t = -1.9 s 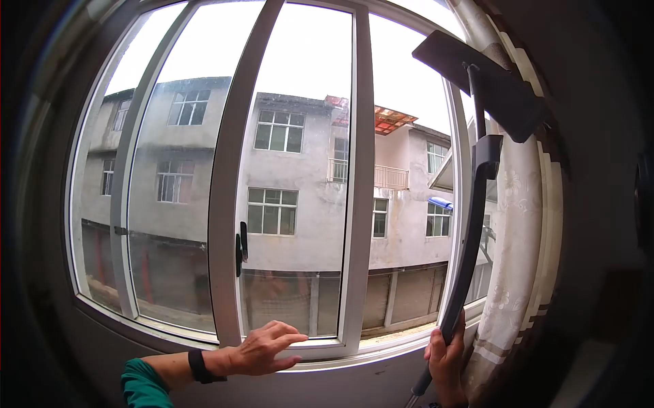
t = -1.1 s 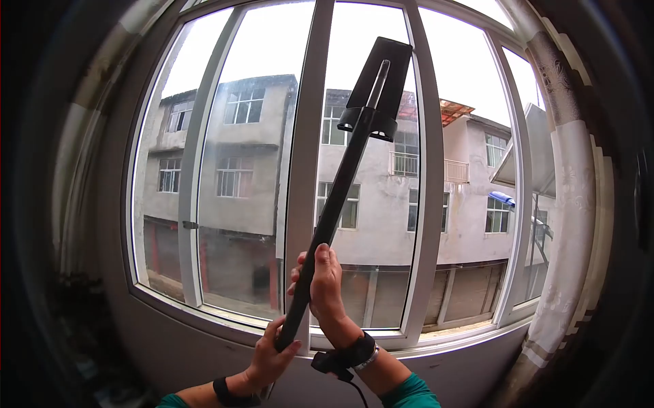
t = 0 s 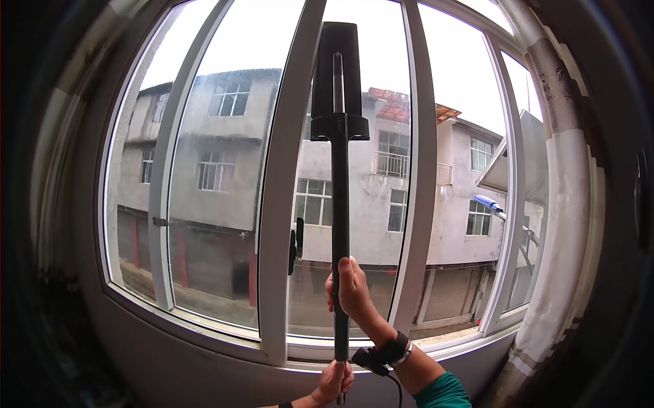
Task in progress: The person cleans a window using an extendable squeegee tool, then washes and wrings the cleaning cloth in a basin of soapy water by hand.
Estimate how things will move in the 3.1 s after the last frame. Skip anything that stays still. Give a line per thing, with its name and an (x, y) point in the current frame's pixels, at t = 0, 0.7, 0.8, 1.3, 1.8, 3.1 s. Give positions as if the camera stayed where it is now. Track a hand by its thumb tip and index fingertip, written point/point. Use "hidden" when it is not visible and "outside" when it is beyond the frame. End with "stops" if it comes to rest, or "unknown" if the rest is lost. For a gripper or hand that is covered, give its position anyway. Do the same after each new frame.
flat mop-style squeegee with grey pole: (340, 194) (390, 162) (389, 201) (348, 334) (311, 380) outside
left hand: (336, 363)/(347, 372) (366, 317)/(376, 335) (353, 367)/(360, 381) outside outside outside
right hand: (344, 256)/(335, 268) (388, 185)/(380, 200) (374, 258)/(373, 266) (313, 396)/(320, 396) outside outside

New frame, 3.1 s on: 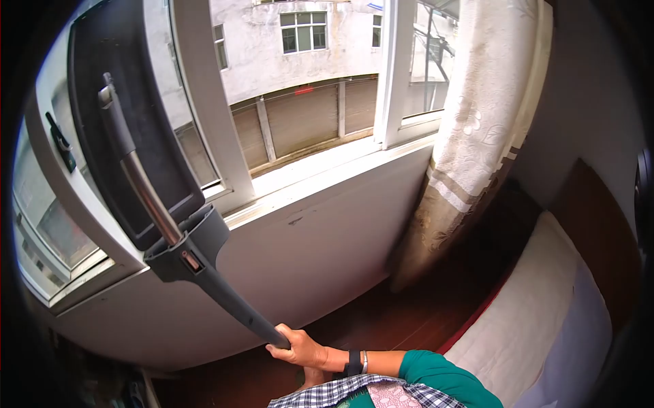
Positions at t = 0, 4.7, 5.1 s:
flat mop-style squeegee with grey pole: (220, 291) (397, 53) (333, 51)
cream and brown patterned curtain: (490, 82) (527, 22) (520, 16)
left hand: (314, 358)/(319, 359) (447, 225)/(450, 235) (430, 237)/(431, 242)
right hand: (269, 344)/(273, 333) (525, 62)/(528, 49) (523, 71)/(535, 59)

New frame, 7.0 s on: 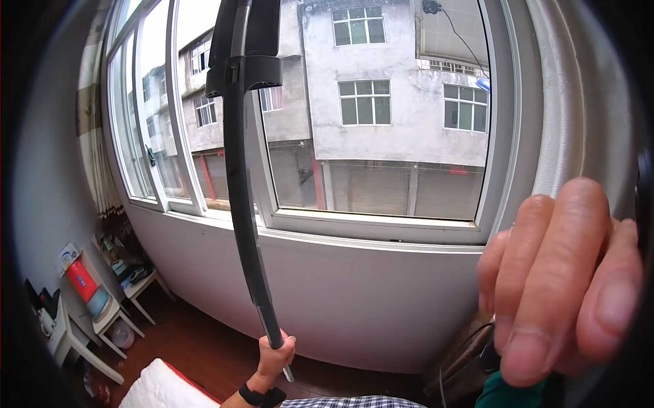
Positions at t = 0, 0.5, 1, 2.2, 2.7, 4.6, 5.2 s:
flat mop-style squeegee with grey pole: (236, 148) (182, 158) (153, 161) (355, 19) outside outside outside
left hand: (294, 336)/(287, 343) (270, 328)/(262, 335) (275, 319)/(268, 326) (379, 229)/(367, 244) (390, 121)/(380, 149) (293, 229)/(291, 215) (296, 229)/(293, 216)

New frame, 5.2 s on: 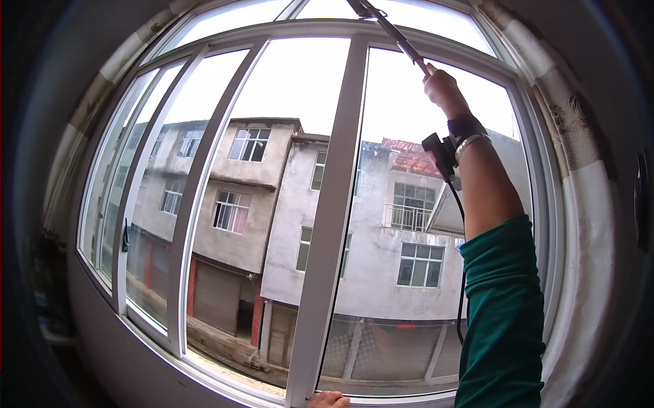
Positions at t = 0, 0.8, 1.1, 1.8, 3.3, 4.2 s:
flat mop-style squeegee with grey pole: (403, 43) (446, 48) (442, 43) (432, 32) (501, 47) (522, 148)
right hand: (428, 74)/(427, 68) (456, 84)/(454, 82) unknown

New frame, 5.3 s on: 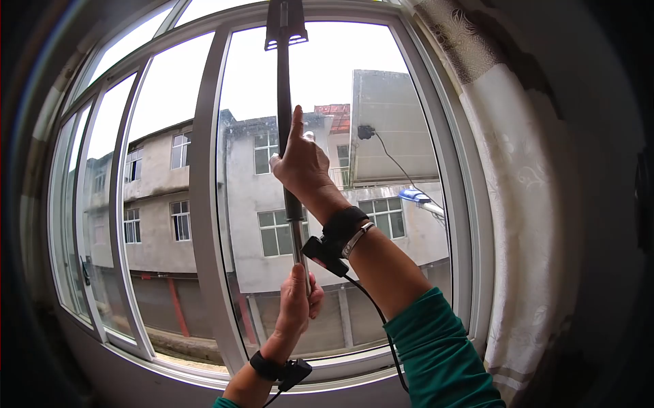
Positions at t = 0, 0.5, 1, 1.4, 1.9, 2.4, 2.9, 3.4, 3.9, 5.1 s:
flat mop-style squeegee with grey pole: (284, 102) (397, 129) (434, 258) (377, 158) (274, 173) (268, 218) (224, 191) (290, 346) (274, 336) (377, 293)
left hand: (292, 262)/(310, 279) (380, 285)/(386, 302) outside (368, 312)/(374, 328) (323, 341)/(342, 347) (330, 404)/outside (248, 361)/(272, 377) outside outside outside
right hand: (280, 156)/(309, 105) (387, 173)/(411, 141) (416, 350)/(442, 313) (369, 205)/(393, 167) (288, 244)/(298, 194) (288, 315)/(298, 263) (213, 245)/(244, 201) (255, 358)/(270, 342) (249, 348)/(261, 336) (371, 283)/(389, 256)

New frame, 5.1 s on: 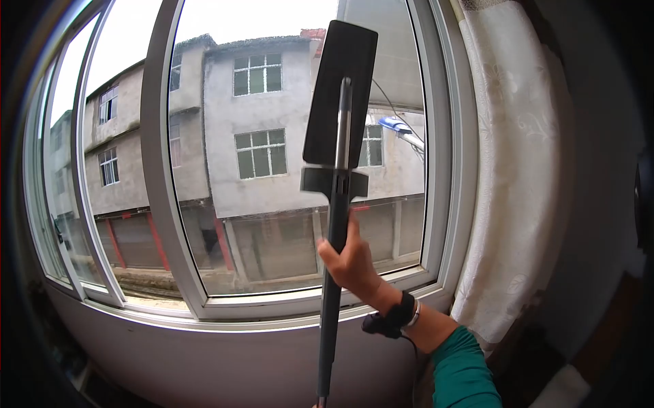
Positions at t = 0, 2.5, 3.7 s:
flat mop-style squeegee with grey pole: (338, 224) (479, 171) (433, 75)
left hand: (321, 395)/(328, 405) (430, 349)/(431, 356) (435, 255)/(433, 269)
right hand: (327, 213)/(353, 182) (471, 174)/(478, 172) (413, 49)/(431, 28)

